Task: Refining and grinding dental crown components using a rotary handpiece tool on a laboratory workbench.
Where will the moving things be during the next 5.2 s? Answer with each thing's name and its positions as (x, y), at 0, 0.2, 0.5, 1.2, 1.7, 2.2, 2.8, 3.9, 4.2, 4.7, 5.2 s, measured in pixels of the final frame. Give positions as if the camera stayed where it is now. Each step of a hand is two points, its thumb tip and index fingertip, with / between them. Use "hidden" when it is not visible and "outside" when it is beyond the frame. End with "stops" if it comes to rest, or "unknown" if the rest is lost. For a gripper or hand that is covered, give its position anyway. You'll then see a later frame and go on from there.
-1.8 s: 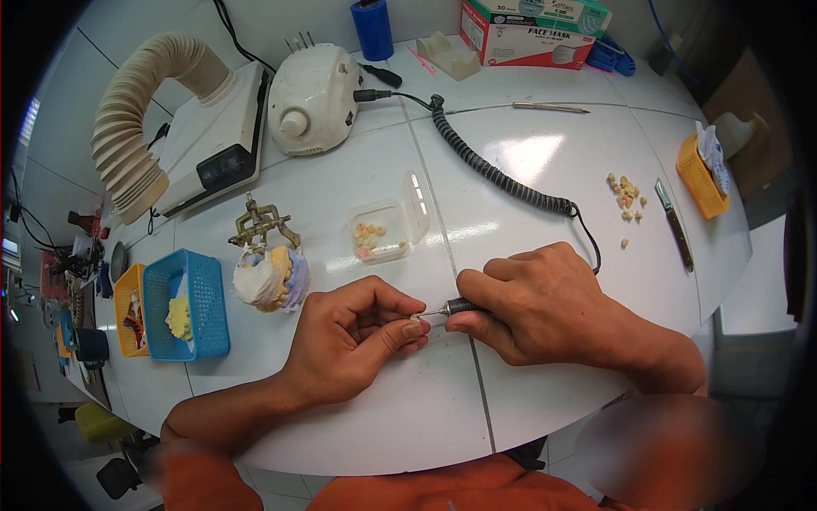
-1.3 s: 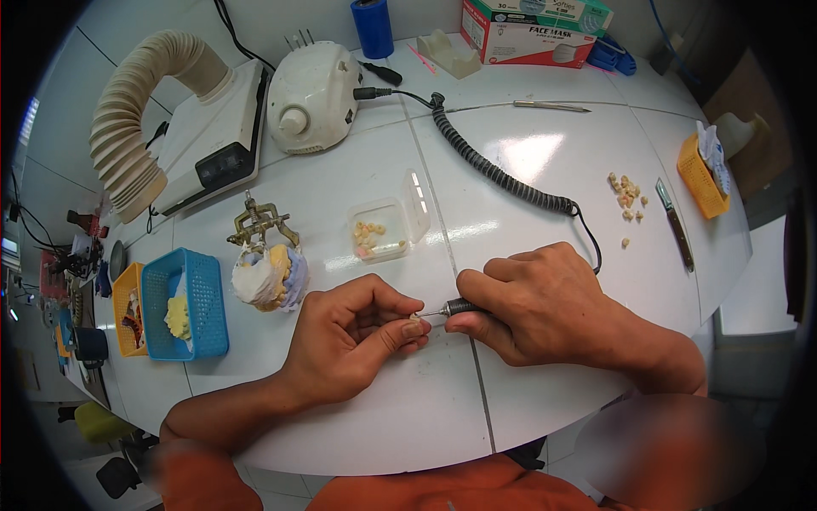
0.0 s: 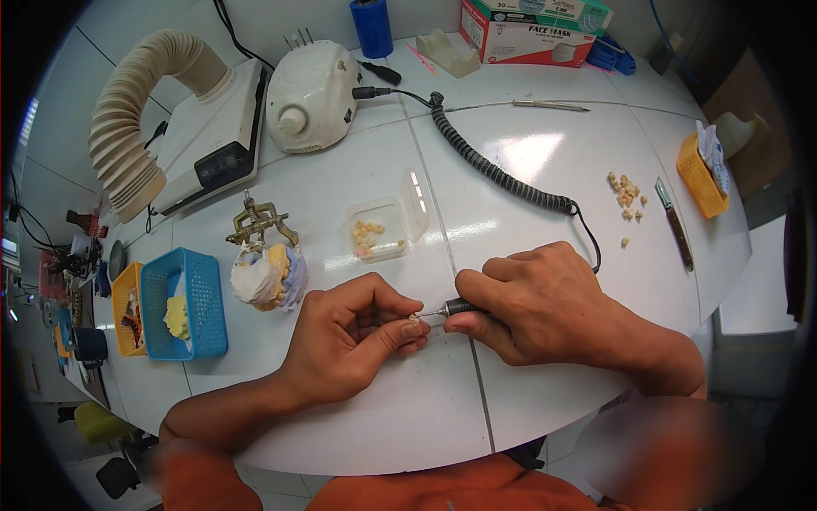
black and silver rotary handpiece: (463, 304) (463, 304) (464, 304) (464, 304) (463, 303) (468, 287) (471, 274) (472, 297) stops
right hand: (452, 325)/(487, 300) (451, 326)/(487, 300) (452, 326)/(487, 300) (451, 327)/(487, 301) (451, 325)/(486, 299) (455, 308)/(492, 290) (458, 295)/(492, 279) (460, 322)/(495, 293) unknown

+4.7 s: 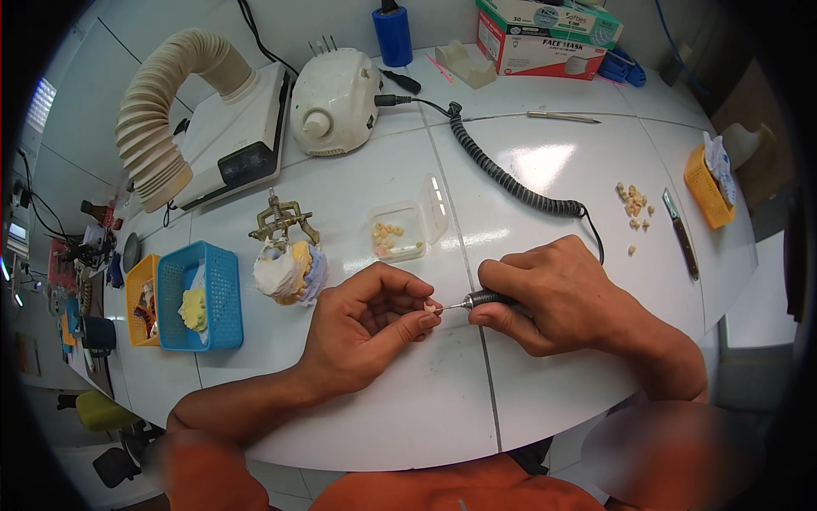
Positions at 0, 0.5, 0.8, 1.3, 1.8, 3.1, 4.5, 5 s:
left hand: (425, 317)/(425, 296) (428, 328)/(421, 310) (429, 331)/(421, 317) (428, 336)/(422, 323) (429, 336)/(425, 329) (427, 333)/(409, 338) (430, 337)/(413, 339) (430, 330)/(415, 317)

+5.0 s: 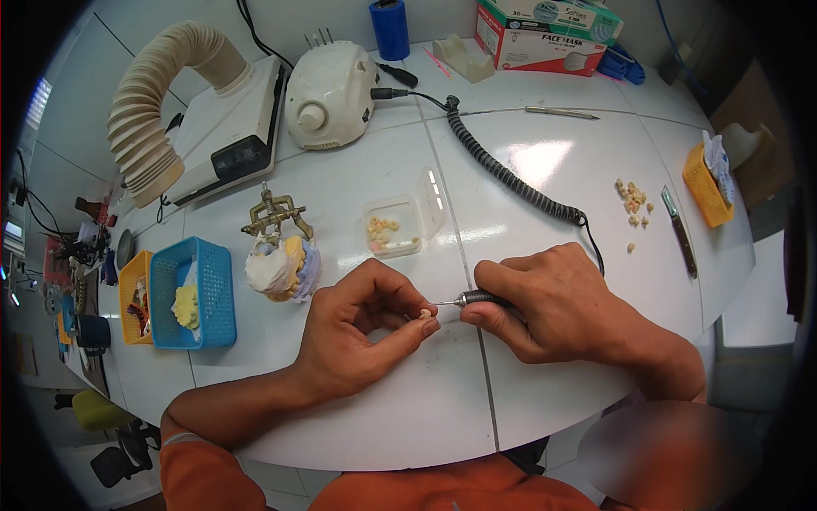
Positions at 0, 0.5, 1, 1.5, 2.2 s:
left hand: (427, 327)/(411, 314) (420, 318)/(419, 302) (419, 317)/(424, 301) (425, 321)/(420, 299) (427, 329)/(416, 293)

